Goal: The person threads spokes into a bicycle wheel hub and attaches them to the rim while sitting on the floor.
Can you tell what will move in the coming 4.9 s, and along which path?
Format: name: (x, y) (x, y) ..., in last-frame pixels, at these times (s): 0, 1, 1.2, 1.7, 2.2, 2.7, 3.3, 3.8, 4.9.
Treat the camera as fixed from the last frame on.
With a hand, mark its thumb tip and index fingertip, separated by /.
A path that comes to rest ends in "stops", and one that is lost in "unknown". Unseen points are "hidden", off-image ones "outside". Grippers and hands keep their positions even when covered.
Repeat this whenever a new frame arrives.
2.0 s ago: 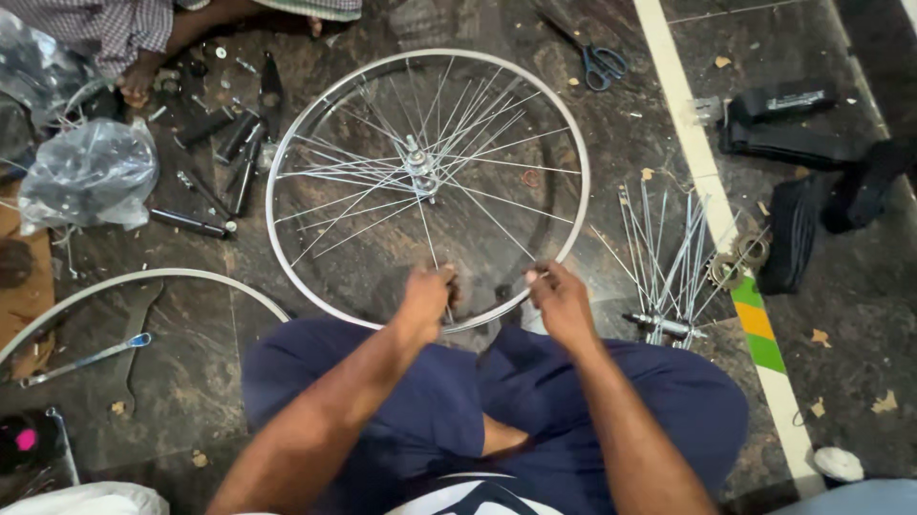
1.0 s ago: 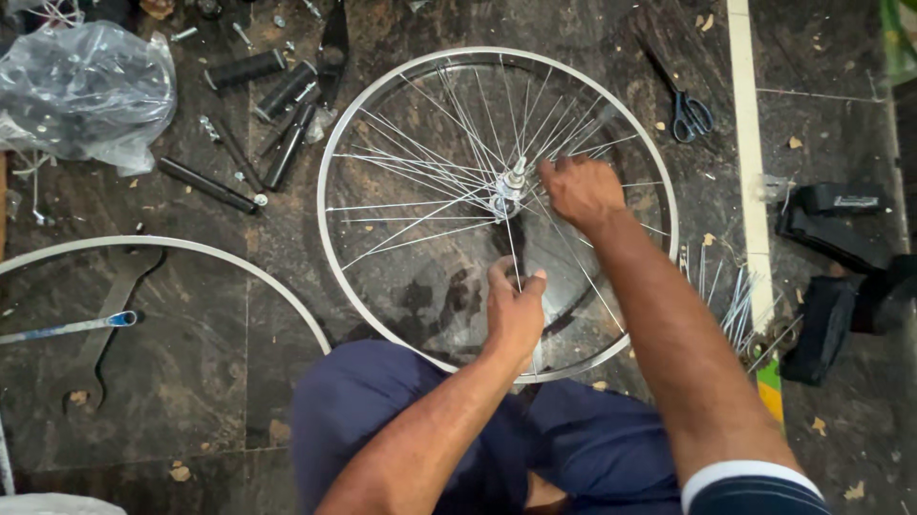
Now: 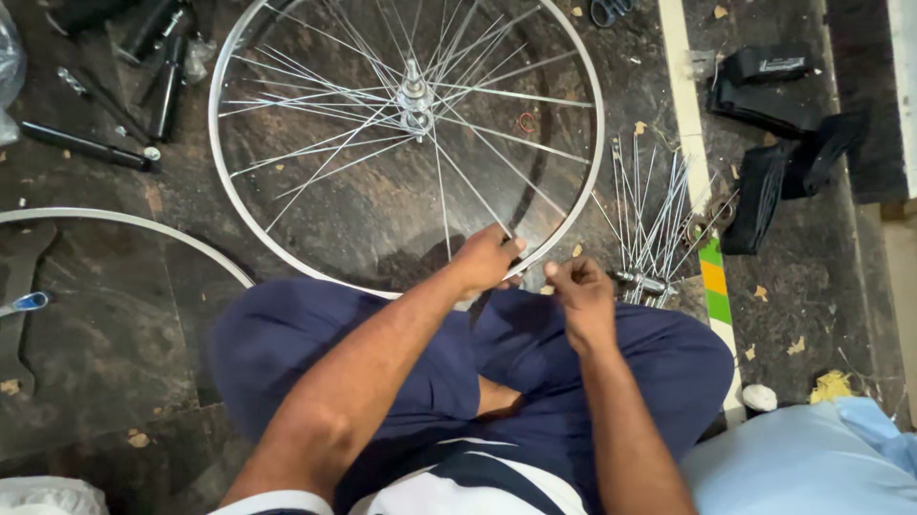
silver bicycle wheel with hub and spokes: (408, 117) (400, 132) (399, 135) (397, 133) (398, 128) (400, 125) (429, 140) stops
left hand: (523, 243)/(518, 250) (543, 232)/(535, 244) (543, 233)/(535, 244) (536, 233)/(530, 240) (537, 232)/(528, 239) (538, 233)/(528, 241) (537, 231)/(525, 240) (542, 231)/(537, 251) (540, 233)/(539, 247)
right hand: (553, 263)/(565, 269) (559, 259)/(564, 252) (556, 260)/(560, 253) stops

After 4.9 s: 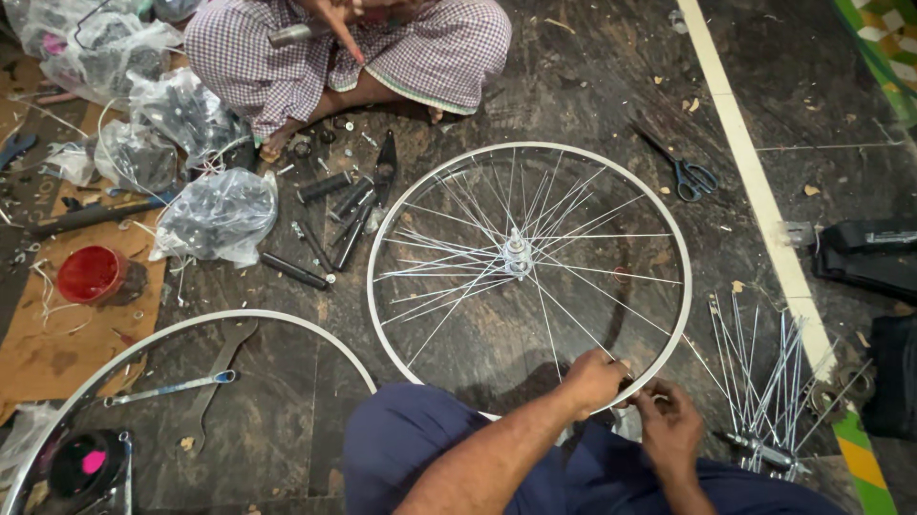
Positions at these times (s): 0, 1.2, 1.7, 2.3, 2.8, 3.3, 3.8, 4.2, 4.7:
left hand: (629, 361)/(630, 375) (633, 372)/(635, 377) (630, 372)/(621, 383) (632, 369)/(627, 377) (631, 369)/(623, 380) (632, 369)/(617, 377) (627, 367)/(621, 375) (632, 382)/(616, 387) (582, 393)/(575, 393)
right hand: (639, 391)/(645, 384) (638, 390)/(644, 382) (638, 390)/(644, 384) (638, 389)/(645, 383) (638, 394)/(644, 384) (669, 413)/(659, 400) (649, 407)/(639, 398) (644, 400)/(636, 399) (648, 392)/(645, 392)

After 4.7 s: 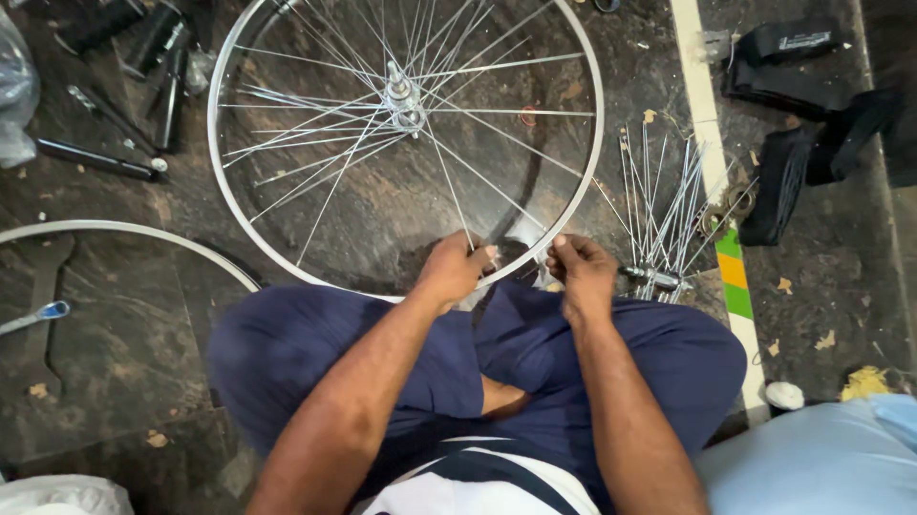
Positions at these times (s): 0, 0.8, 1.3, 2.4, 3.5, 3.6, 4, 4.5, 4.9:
left hand: (491, 253)/(484, 252) (528, 221)/(511, 219) (526, 219)/(511, 215) (543, 220)/(522, 217) (528, 213)/(529, 220) stops
right hand: (558, 241)/(555, 240) (541, 258)/(544, 249) (540, 255)/(541, 249) (548, 251)/(555, 244) (544, 254)/(551, 248) stops

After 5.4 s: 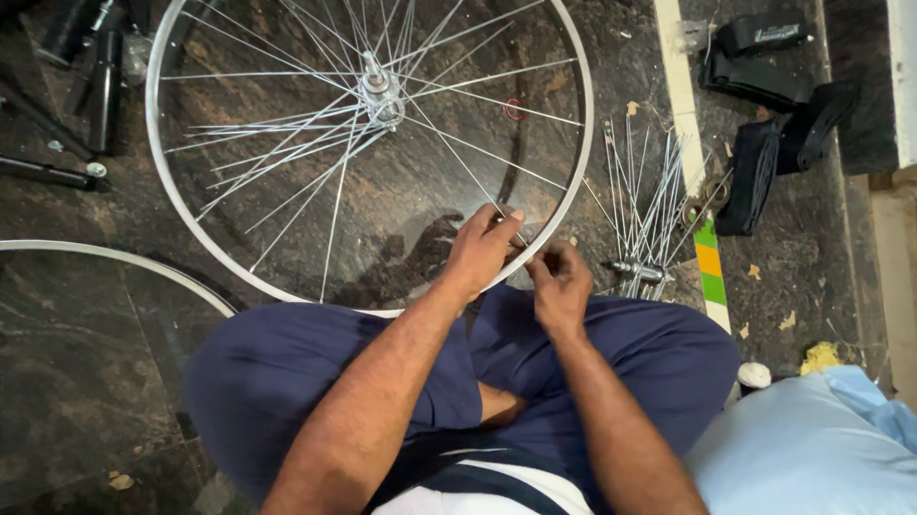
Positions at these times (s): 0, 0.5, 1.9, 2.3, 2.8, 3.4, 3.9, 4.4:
silver bicycle wheel with hub and spokes: (372, 112) (368, 113) (369, 100) (386, 116) (379, 116) (393, 109) (372, 112) (401, 134)
left hand: (515, 216)/(516, 223) (502, 205)/(506, 209) (517, 238)/(505, 211) (517, 237)/(490, 217) (324, 144)/(316, 130) (365, 170)/(366, 163) (394, 156)/(369, 150) (448, 242)/(461, 241)
right hand: (529, 256)/(539, 251) (526, 257)/(534, 252) (527, 252)/(534, 250) (529, 249)/(530, 238) (399, 162)/(403, 152) (375, 103)/(364, 116) (449, 249)/(444, 225) (484, 318)/(488, 294)

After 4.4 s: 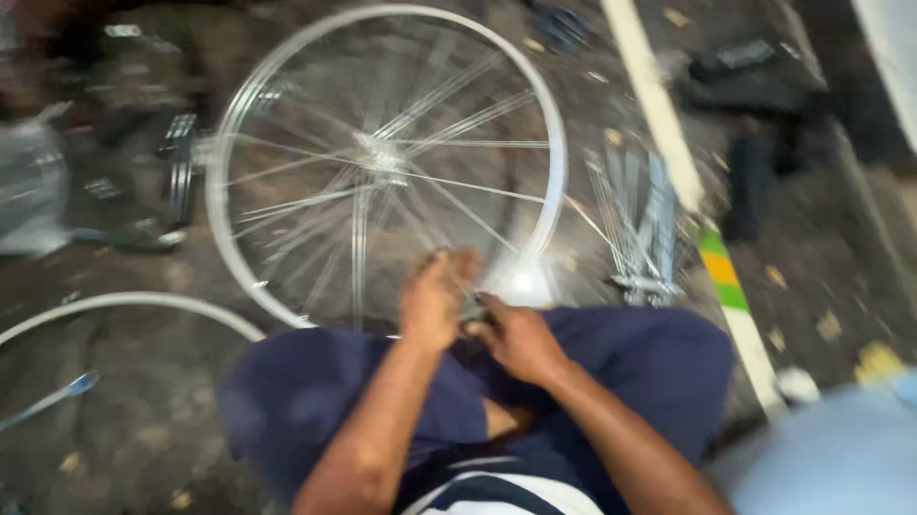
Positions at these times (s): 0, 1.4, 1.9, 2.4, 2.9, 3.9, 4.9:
silver bicycle wheel with hub and spokes: (387, 172) (384, 181) (367, 184) (368, 185) (367, 187) (375, 181) (375, 185)
left hand: (440, 261)/(453, 259) (520, 259)/(520, 265) (515, 253)/(502, 248) (516, 253)/(504, 254) stops
right hand: (478, 323)/(481, 303) (760, 313)/(768, 305) (546, 282)/(559, 268) (538, 283)/(551, 269) (540, 283)/(543, 272) stops

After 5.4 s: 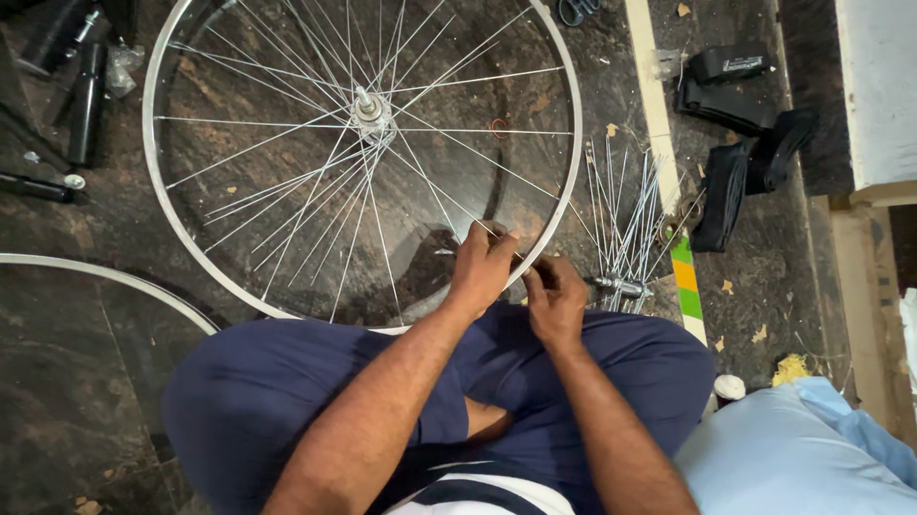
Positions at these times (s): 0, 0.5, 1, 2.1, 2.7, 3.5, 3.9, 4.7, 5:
silver bicycle wheel with hub and spokes: (364, 132) (369, 130) (377, 128) (385, 136) (386, 133) (385, 131) (379, 128) stops

